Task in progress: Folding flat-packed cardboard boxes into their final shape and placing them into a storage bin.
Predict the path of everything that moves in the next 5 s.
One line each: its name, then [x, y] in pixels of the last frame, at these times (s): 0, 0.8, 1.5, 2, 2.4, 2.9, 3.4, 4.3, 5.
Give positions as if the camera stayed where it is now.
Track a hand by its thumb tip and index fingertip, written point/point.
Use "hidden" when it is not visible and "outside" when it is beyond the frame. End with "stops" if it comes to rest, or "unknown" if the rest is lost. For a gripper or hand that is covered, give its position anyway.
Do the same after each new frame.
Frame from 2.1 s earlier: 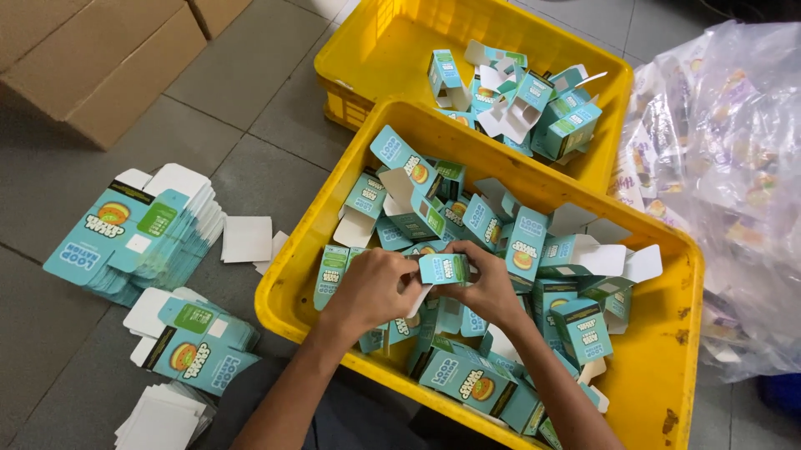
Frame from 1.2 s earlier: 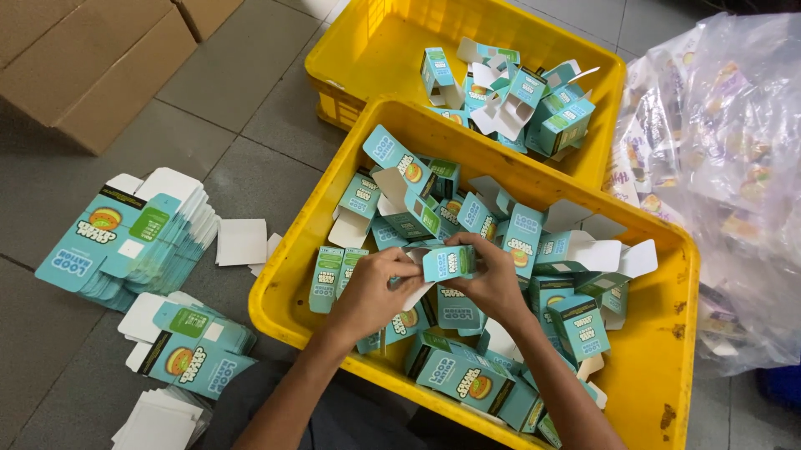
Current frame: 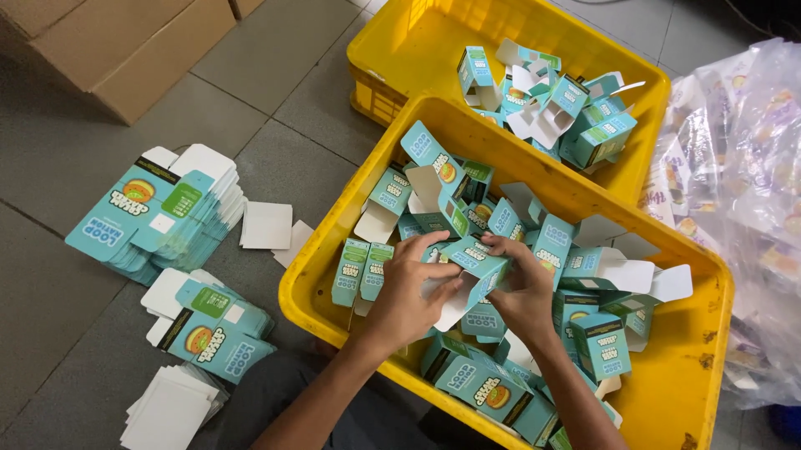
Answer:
teal burger-print carton: [473, 269] [470, 273] [468, 271] [464, 275] [460, 272] [451, 270] [500, 260] [626, 94] [626, 94]
left hand: [460, 283]/[463, 275] [442, 270]/[445, 274] [445, 277]/[451, 280] [457, 287]/[457, 287] [437, 288]/[445, 289] [438, 293]/[449, 287] [381, 224]/[389, 232] [431, 265]/[429, 275] [449, 314]/[501, 279]
right hand: [469, 278]/[487, 250] [463, 283]/[480, 253] [465, 285]/[479, 252] [464, 285]/[479, 257] [468, 282]/[474, 253] [472, 281]/[471, 250] [527, 272]/[544, 244] [530, 310]/[536, 301] [538, 314]/[536, 317]

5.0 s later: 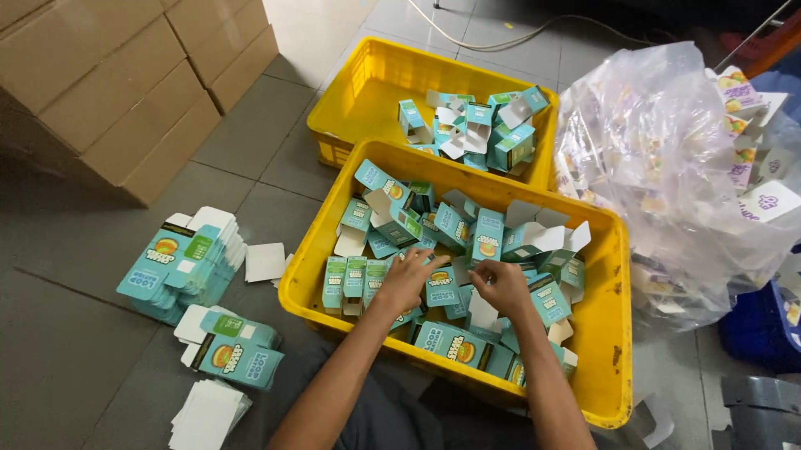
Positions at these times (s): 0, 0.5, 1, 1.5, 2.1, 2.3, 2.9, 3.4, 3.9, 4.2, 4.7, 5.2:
teal burger-print carton: [441, 285] [447, 293] [448, 270] [432, 235] [412, 236] [395, 215] [412, 232] [396, 216] [410, 224] [415, 222] [421, 224] [410, 218]
white card insert: [264, 261] [264, 261] [264, 261] [264, 261] [262, 266] [265, 267] [231, 220] [441, 216] [474, 226] [458, 227] [451, 228] [443, 217]
left hand: [411, 292]/[443, 257] [421, 290]/[462, 284] [446, 288]/[450, 248] [436, 257]/[441, 219] [393, 207]/[419, 210] [376, 180]/[406, 193] [390, 202]/[414, 215] [377, 185]/[395, 190] [422, 197]/[417, 209] [444, 238]/[428, 221] [443, 240]/[435, 215] [435, 227]/[427, 210]
right hand: [474, 275]/[475, 278] [472, 267]/[474, 272] [272, 234]/[277, 227] [277, 254]/[275, 246] [274, 244]/[272, 245] [278, 246]/[274, 247] [248, 205]/[251, 209] [453, 219]/[457, 201] [484, 233]/[493, 214] [469, 230]/[474, 218] [460, 238]/[459, 227] [438, 251]/[451, 218]

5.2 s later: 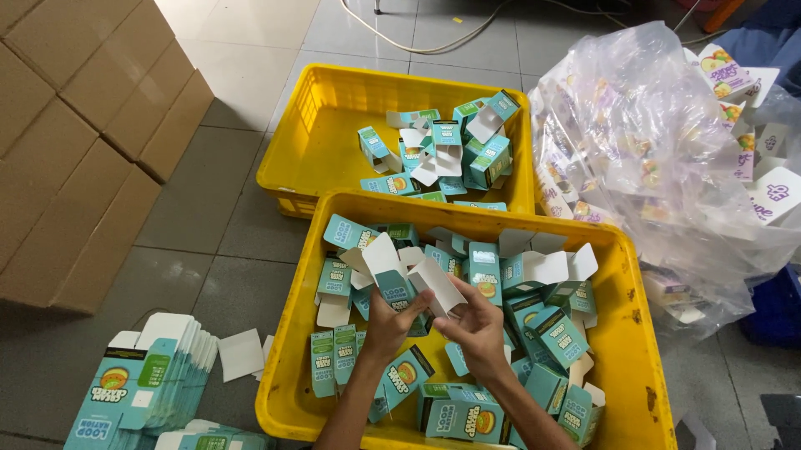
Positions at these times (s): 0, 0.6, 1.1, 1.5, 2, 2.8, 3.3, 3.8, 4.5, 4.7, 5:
teal burger-print carton: [398, 294] [408, 303] [423, 325] [421, 318] [427, 314] [432, 315] [427, 306] [434, 310] [431, 311] [438, 314] [440, 305]
white card insert: [437, 286] [446, 291] [447, 305] [450, 300] [455, 294] hidden hidden hidden hidden hidden hidden
left hand: [429, 297]/[416, 272] [423, 333]/[417, 296] [429, 348]/[422, 313] [430, 349]/[429, 299] [420, 335]/[429, 294] [423, 332]/[427, 292] [429, 319]/[432, 273] [429, 314]/[433, 274] [421, 329]/[434, 276] stops
right hand: [438, 325]/[445, 278] [462, 318]/[466, 284] [440, 343]/[435, 316] [453, 333]/[429, 316] [445, 323]/[438, 305] [441, 329]/[431, 318] [438, 323]/[436, 313] [443, 333]/[439, 336] [424, 345]/[432, 331] [424, 348]/[424, 334] [428, 343]/[423, 327]

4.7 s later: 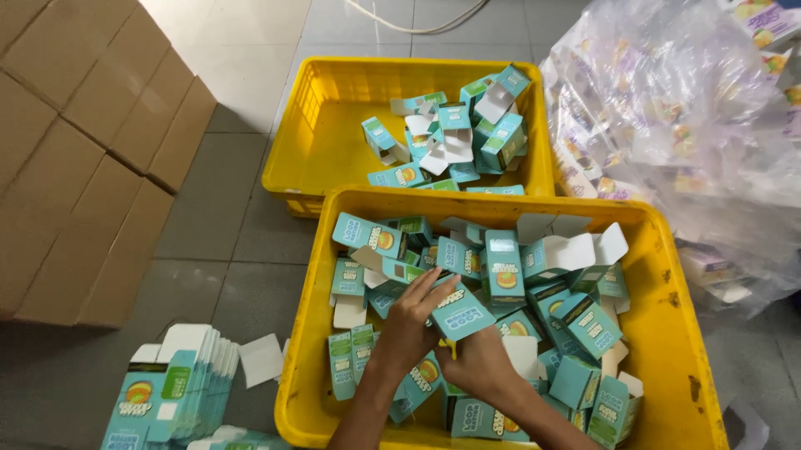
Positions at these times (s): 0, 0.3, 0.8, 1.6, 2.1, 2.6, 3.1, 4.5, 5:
teal burger-print carton: [456, 309] [457, 299] [507, 172] [480, 162] stops
white card insert: [260, 360] [260, 360] [260, 360] [260, 360] [269, 358] [260, 366] [446, 333] [496, 320] [465, 329]
left hand: [438, 329]/[456, 277] [437, 324]/[452, 277] [432, 305]/[401, 259] [419, 313]/[409, 297] [363, 286]/[361, 282] [377, 296]/[360, 277] [408, 300]/[394, 277] [488, 346]/[489, 335] [465, 323]/[457, 323]
right hand: [441, 348]/[441, 333] [446, 344]/[439, 327] [474, 228]/[496, 222] [253, 363]/[252, 349] [271, 326]/[272, 328] [266, 326]/[266, 327] [458, 319]/[454, 300] [511, 305]/[502, 288] [493, 321]/[475, 302]

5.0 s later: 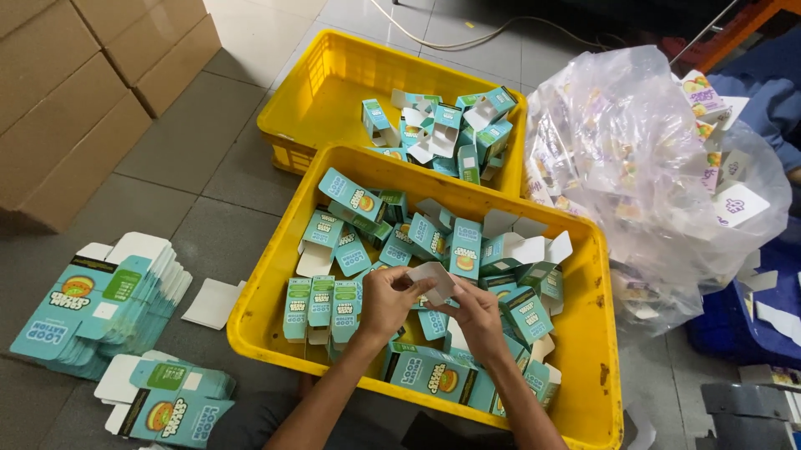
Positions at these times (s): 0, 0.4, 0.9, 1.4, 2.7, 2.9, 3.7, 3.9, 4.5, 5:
white card insert: [432, 283] [433, 282] [434, 270] [465, 256] hidden hidden hidden hidden hidden hidden
teal burger-print carton: hidden hidden hidden [434, 294] [446, 277] [445, 286] [479, 278] [510, 207] [418, 155] [418, 155]
left hand: [433, 277]/[424, 279] [438, 289]/[430, 277] [434, 266]/[428, 274] [401, 309]/[408, 277] [417, 244]/[411, 252] [422, 248]/[414, 254] [405, 240]/[417, 238] [364, 223]/[382, 230] [377, 232]/[389, 237] [200, 271]/[197, 280]
right hand: [455, 285]/[442, 268] [456, 284]/[446, 268] [438, 288]/[444, 262] [473, 273]/[488, 252] [457, 304]/[452, 278] [446, 304]/[432, 295] [444, 293]/[454, 280] [463, 208]/[482, 229] [462, 260]/[466, 246] [443, 266]/[477, 280]

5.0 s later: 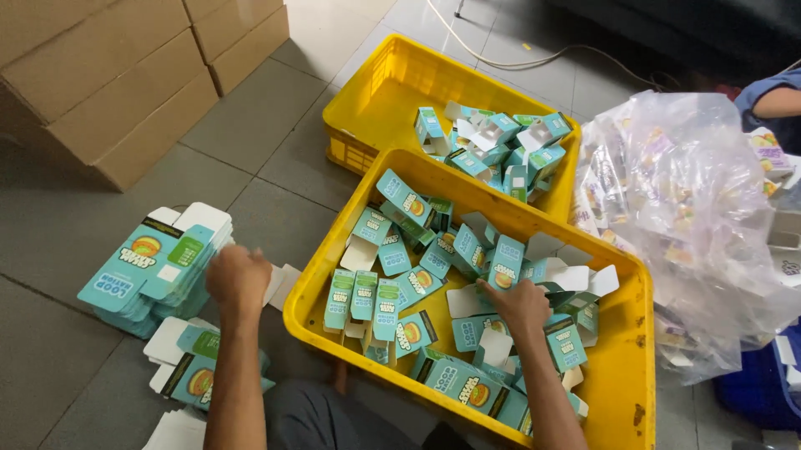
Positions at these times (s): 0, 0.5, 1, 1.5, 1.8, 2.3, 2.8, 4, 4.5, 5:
white card insert: [267, 283] [266, 278] [259, 261] [463, 281] [479, 303] [469, 279] [529, 263] [487, 271] [478, 273] [480, 274]
teal burger-print carton: [506, 264] [505, 264] [517, 261] [506, 253] [489, 237] [484, 258] [484, 258] hidden hidden hidden
teal burger-print carton: hidden hidden hidden hidden hidden hidden [496, 310] [427, 262] [429, 260] [438, 261]
left hand: [258, 252]/[254, 261] [265, 290]/[257, 278] [279, 274]/[240, 262] [461, 294]/[449, 267] [483, 302]/[458, 297] [467, 270]/[457, 271] [465, 329]/[482, 285] [429, 239]/[414, 244] [432, 236]/[422, 246] [444, 241]/[434, 247]
right hand: [485, 281]/[516, 299] [484, 285]/[509, 299] [485, 284]/[509, 289] [470, 286]/[488, 252] [481, 275]/[483, 253] [470, 281]/[467, 265] [528, 264]/[540, 242] [488, 286]/[498, 262] [468, 298]/[489, 252] [479, 283]/[494, 260]

